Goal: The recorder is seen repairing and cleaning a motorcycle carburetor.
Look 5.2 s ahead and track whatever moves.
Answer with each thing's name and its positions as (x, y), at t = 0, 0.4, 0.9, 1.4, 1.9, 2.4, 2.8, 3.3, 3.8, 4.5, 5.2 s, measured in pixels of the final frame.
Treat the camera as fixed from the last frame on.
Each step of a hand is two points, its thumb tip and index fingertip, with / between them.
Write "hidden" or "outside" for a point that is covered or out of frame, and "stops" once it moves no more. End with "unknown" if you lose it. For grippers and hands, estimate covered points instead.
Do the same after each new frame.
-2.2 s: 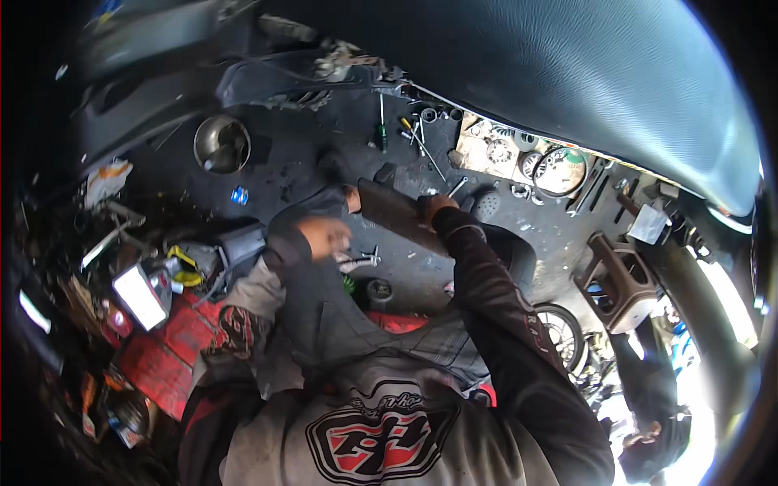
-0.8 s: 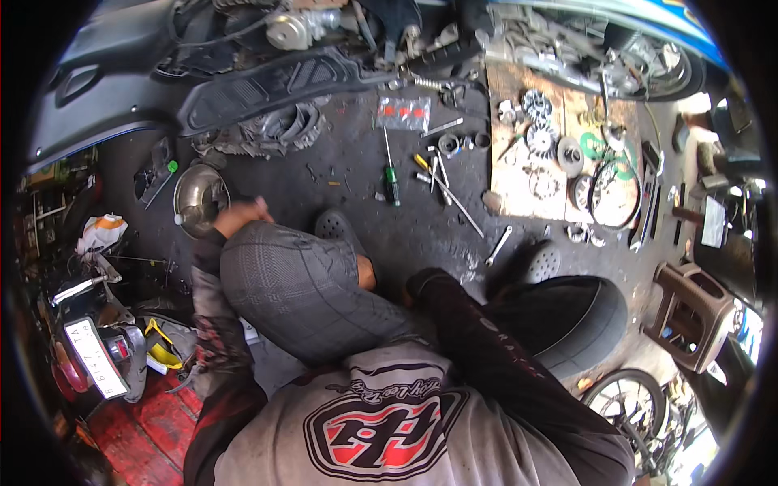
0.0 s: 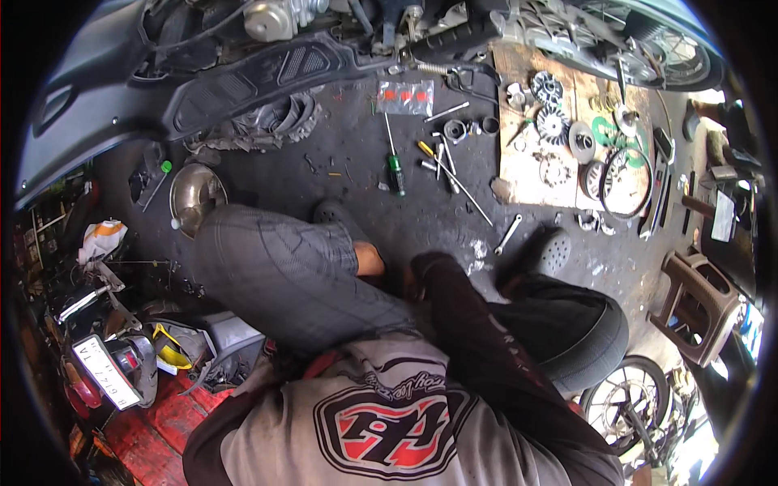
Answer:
silver carburetor: (277, 17) (277, 17) (277, 17) (272, 26) (226, 37) (246, 33) (249, 34) (243, 38) (248, 39) (236, 50) (248, 44)
left hand: (338, 264)/(344, 270) (274, 249)/(282, 236) (239, 52)/(278, 61) (275, 8)/(311, 1) (242, 8)/(285, 8) (263, 12)/(287, 3) (270, 12)/(297, 3) (257, 4)/outside (264, 5)/outside (260, 9)/outside (265, 12)/(290, 2)
right hand: (388, 266)/(400, 266) (385, 186)/(415, 164) (401, 193)/(420, 178) (401, 188)/(415, 174) (410, 180)/(421, 164) outside outside outside (296, 6)/outside (290, 11)/outside (288, 12)/outside

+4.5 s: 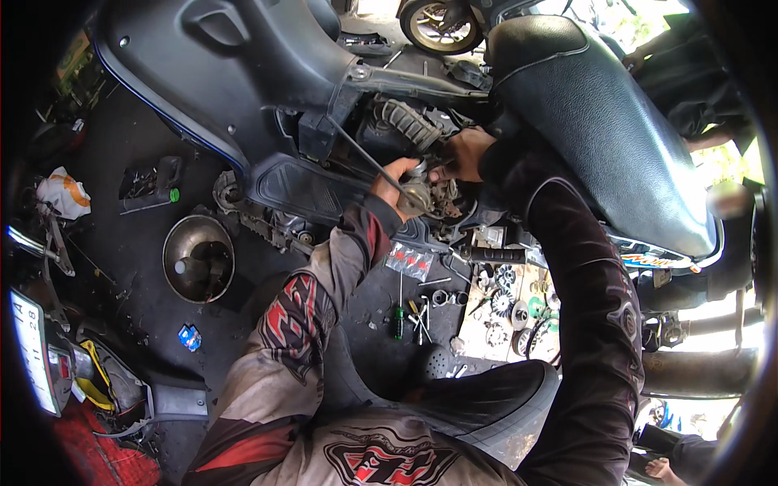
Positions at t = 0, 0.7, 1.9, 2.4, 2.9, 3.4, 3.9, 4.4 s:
silver carburetor: (418, 194) (420, 195) (417, 196) (405, 181) (386, 177) (400, 174) (394, 171) (417, 185)
left hand: (416, 159)/(433, 164) (413, 161)/(428, 165) (401, 159)/(419, 170) (371, 158)/(397, 157) (362, 156)/(383, 152) (376, 150)/(389, 148) (374, 147)/(395, 149) (386, 161)/(409, 158)
right hand: (434, 179)/(450, 159) (433, 179)/(459, 159) (434, 171)/(435, 160) (414, 160)/(414, 147) (404, 163)/(401, 149) (408, 159)/(405, 145) (420, 161)/(417, 149) (432, 158)/(431, 153)

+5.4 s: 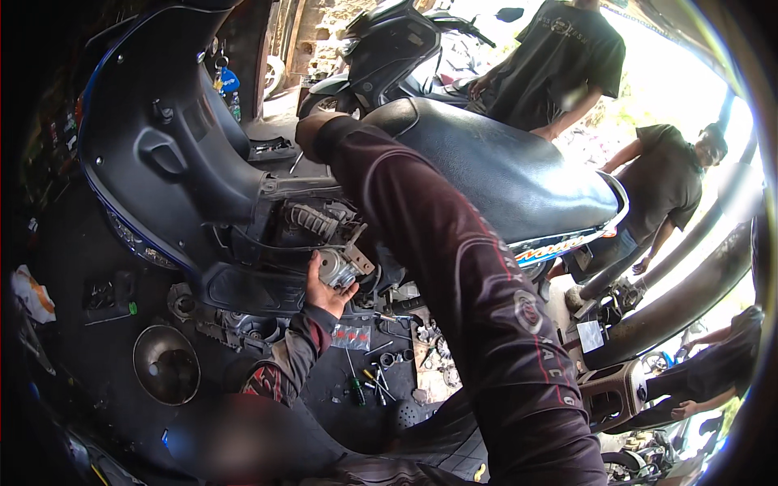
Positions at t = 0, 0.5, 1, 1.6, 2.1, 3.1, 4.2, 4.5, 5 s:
silver carburetor: (339, 269) (344, 259) (340, 264) (340, 259) (340, 259) (339, 260) (336, 257) (329, 251) (331, 238)
left hand: (315, 253)/(338, 257) (322, 249)/(333, 247) (318, 250)/(333, 245) (316, 242)/(334, 240) (320, 241)/(332, 237) (318, 241)/(339, 242) (318, 235)/(327, 233) (310, 225)/(329, 232) (307, 213)/(335, 239)
right hand: (317, 147)/(316, 143) (340, 205)/(337, 202) (360, 245)/(355, 242) (367, 239)/(361, 234) (368, 239)/(366, 239) (361, 230)/(350, 226) (389, 273)/(386, 255) (363, 339)/(355, 329) (369, 363)/(362, 346)

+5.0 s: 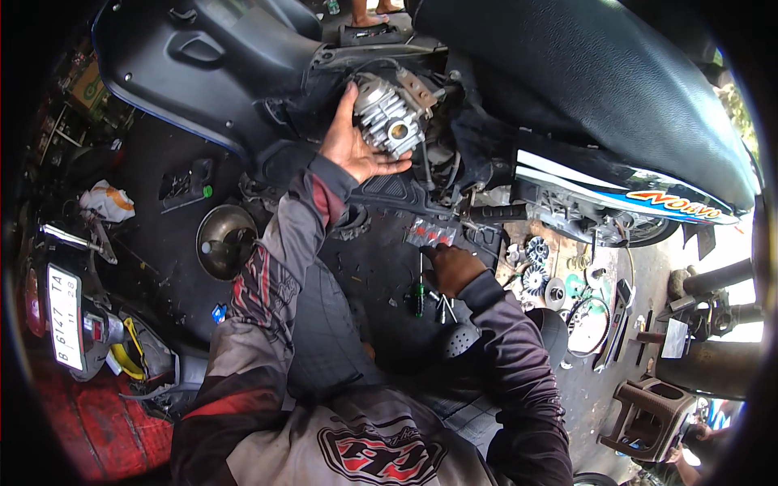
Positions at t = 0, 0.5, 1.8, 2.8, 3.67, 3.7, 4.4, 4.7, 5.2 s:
left hand: (352, 84)/(400, 118) (346, 89)/(402, 116) (348, 85)/(397, 110) (355, 87)/(402, 110) (342, 92)/(402, 112) (341, 93)/(401, 112) (360, 112)/(402, 115) stops
right hand: (426, 275)/(425, 252) (422, 285)/(421, 257) (422, 303)/(421, 298) (417, 307)/(421, 298) (419, 307)/(420, 302) (419, 307)/(421, 302) (418, 311)/(422, 299) stops

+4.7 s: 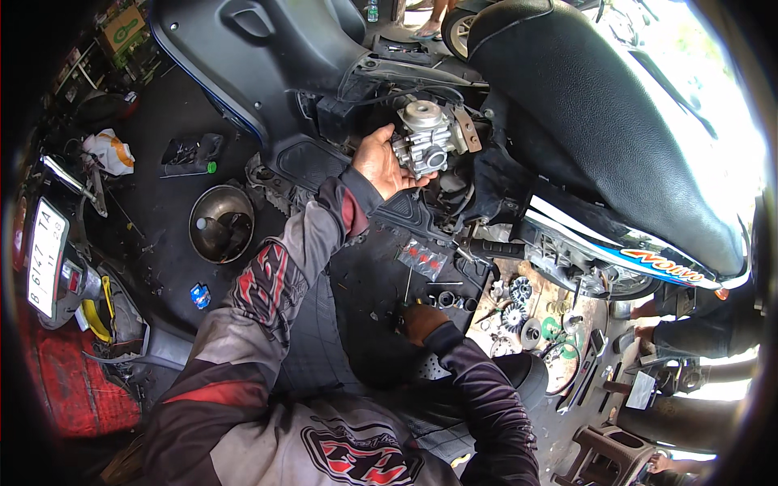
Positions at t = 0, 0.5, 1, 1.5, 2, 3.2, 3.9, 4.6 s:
silver carburetor: (425, 137) (424, 138) (425, 146) (428, 157) (426, 149) (402, 109) (406, 104) (409, 104)
dark grey-handled screwdriver: hidden hidden hidden (395, 57) outside (439, 179) (430, 166) (433, 163)
left hand: (390, 125)/(427, 137) (389, 125)/(426, 137) (398, 117)/(423, 138) (413, 128)/(425, 138) (404, 115)/(431, 138) (385, 65)/(413, 100) (392, 68)/(413, 104) (422, 111)/(412, 95)
right hand: (400, 330)/(403, 317) (397, 330)/(403, 322) (409, 301)/(408, 288) (422, 64)/(398, 39) (390, 45)/(427, 21) (426, 201)/(439, 194) (420, 185)/(430, 175) (421, 184)/(438, 164)

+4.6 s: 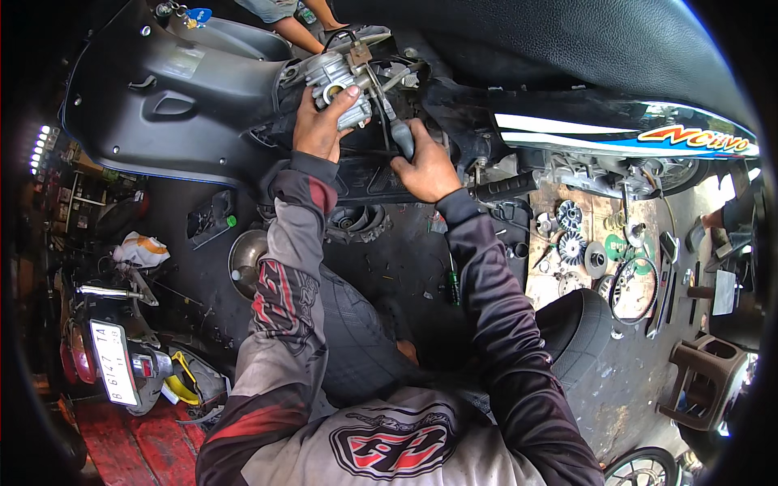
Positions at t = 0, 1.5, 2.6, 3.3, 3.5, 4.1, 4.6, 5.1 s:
left hand: (352, 89)/(342, 78) (329, 64)/(346, 67) (334, 62)/(352, 67) (333, 56)/(352, 62) (332, 54)/(350, 59) (334, 56)/(354, 62) (335, 60)/(354, 66) (339, 63)/(353, 68)
right hand: (397, 156)/(406, 128) (399, 156)/(404, 108) (392, 158)/(405, 126) (399, 139)/(408, 96) (397, 141)/(405, 96) (396, 144)/(405, 106) (389, 150)/(400, 117) (392, 154)/(402, 121)

